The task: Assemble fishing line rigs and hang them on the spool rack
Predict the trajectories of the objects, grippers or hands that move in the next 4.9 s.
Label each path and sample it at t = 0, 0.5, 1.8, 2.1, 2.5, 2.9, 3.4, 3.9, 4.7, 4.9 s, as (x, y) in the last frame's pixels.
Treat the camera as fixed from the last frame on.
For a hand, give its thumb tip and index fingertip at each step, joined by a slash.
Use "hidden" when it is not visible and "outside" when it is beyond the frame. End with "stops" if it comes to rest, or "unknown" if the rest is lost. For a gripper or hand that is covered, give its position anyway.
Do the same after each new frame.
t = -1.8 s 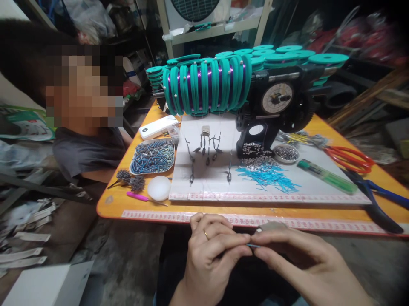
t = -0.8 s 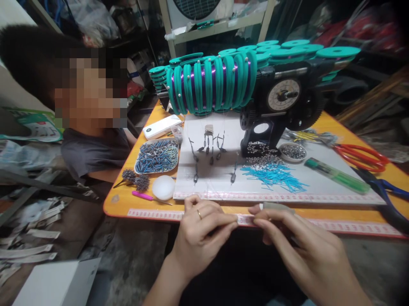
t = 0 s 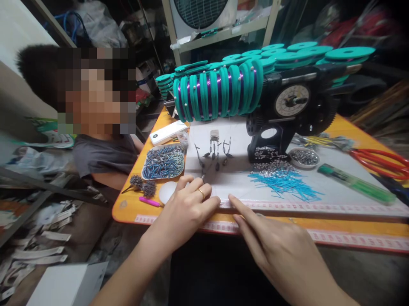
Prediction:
fishing line rig with small blue sleeve: (224, 200) (242, 203) (243, 204) (243, 204) (244, 202) (258, 230) (257, 239) (252, 234) (246, 228) (243, 229)
left hand: (216, 201)/(216, 205) (221, 202)/(222, 205) (217, 203)/(216, 208) (216, 204)/(215, 210) (218, 204)/(221, 208) (252, 231)/(259, 236) (251, 238)/(257, 235) (250, 237)/(252, 225) (241, 235)/(249, 226) (238, 234)/(247, 223)
right hand: (242, 220)/(232, 198) (288, 232)/(264, 204) (285, 242)/(272, 206) unknown

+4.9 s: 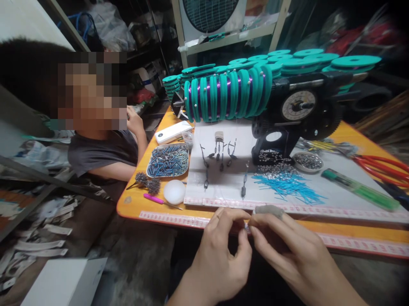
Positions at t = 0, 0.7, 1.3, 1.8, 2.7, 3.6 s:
fishing line rig with small blue sleeve: (247, 228) (242, 224) (237, 224) (246, 225) (244, 211) (232, 202)
left hand: (241, 233)/(251, 222) (236, 230)/(243, 216) (241, 230)/(241, 215) (242, 229)/(245, 231) (227, 211)/(231, 213) (223, 203)/(224, 207)
right hand: (255, 228)/(252, 225) (252, 227)/(243, 217) (255, 230)/(243, 222) (260, 232)/(250, 222) (269, 223)/(263, 209) (254, 223)/(242, 203)

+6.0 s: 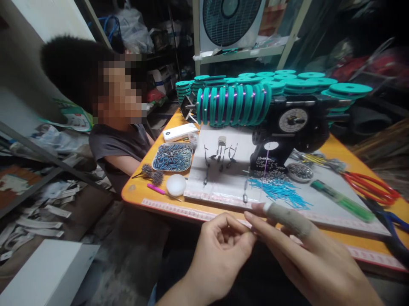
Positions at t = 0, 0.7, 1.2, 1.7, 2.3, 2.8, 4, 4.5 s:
fishing line rig with small blue sleeve: (252, 228) (233, 206) (252, 225) (256, 234) (254, 227) (272, 237) (299, 258) (301, 256)
left hand: (263, 233)/(248, 242) (227, 208)/(229, 215) (251, 231)/(252, 240) (259, 235)/(255, 245) (253, 235)/(262, 238) (267, 243)/(267, 250) (313, 261)/(300, 267) (296, 257)/(297, 263)

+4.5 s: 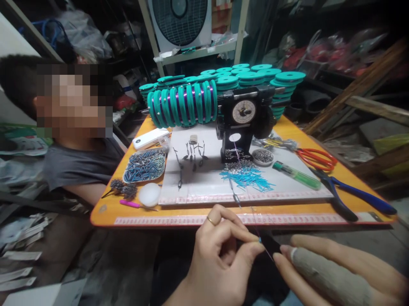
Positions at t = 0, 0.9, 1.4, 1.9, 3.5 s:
fishing line rig with small blue sleeve: (260, 241) (227, 221) (232, 229) (234, 231) (240, 235)
left hand: (257, 242)/(257, 248) (221, 233)/(228, 233) (240, 239)/(224, 245) (239, 236)/(228, 245) (242, 239)/(232, 247)

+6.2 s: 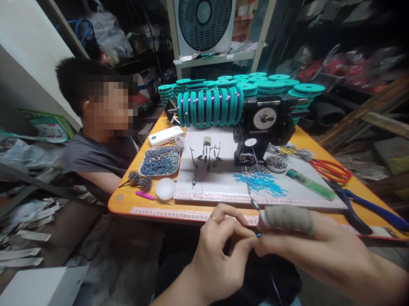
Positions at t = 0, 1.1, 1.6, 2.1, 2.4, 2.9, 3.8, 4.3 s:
fishing line rig with small blue sleeve: (258, 235) (256, 232) (260, 239) (264, 241) (257, 229) (244, 224) (250, 219) (246, 218)
left hand: (253, 239)/(254, 247) (247, 242)/(260, 248) (261, 240)/(248, 249) (257, 243)/(261, 250) (252, 241)/(263, 242) (236, 228)/(242, 232) (223, 209)/(223, 206) (242, 209)/(241, 214)

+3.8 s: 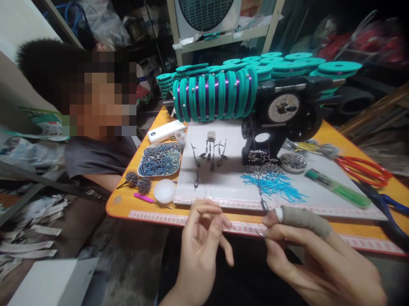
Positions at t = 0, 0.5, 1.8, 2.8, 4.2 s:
fishing line rig with small blue sleeve: (263, 235) (257, 234) (253, 228) (245, 230) (239, 257)
left hand: (229, 221)/(229, 216) (253, 224)/(251, 227) (250, 235)/(256, 232) (227, 239)/(238, 232) (239, 256)/(236, 254)
right hand: (272, 239)/(268, 235) (267, 240)/(266, 234) (256, 240)/(253, 224) (255, 242)/(254, 230) (250, 266)/(249, 263)

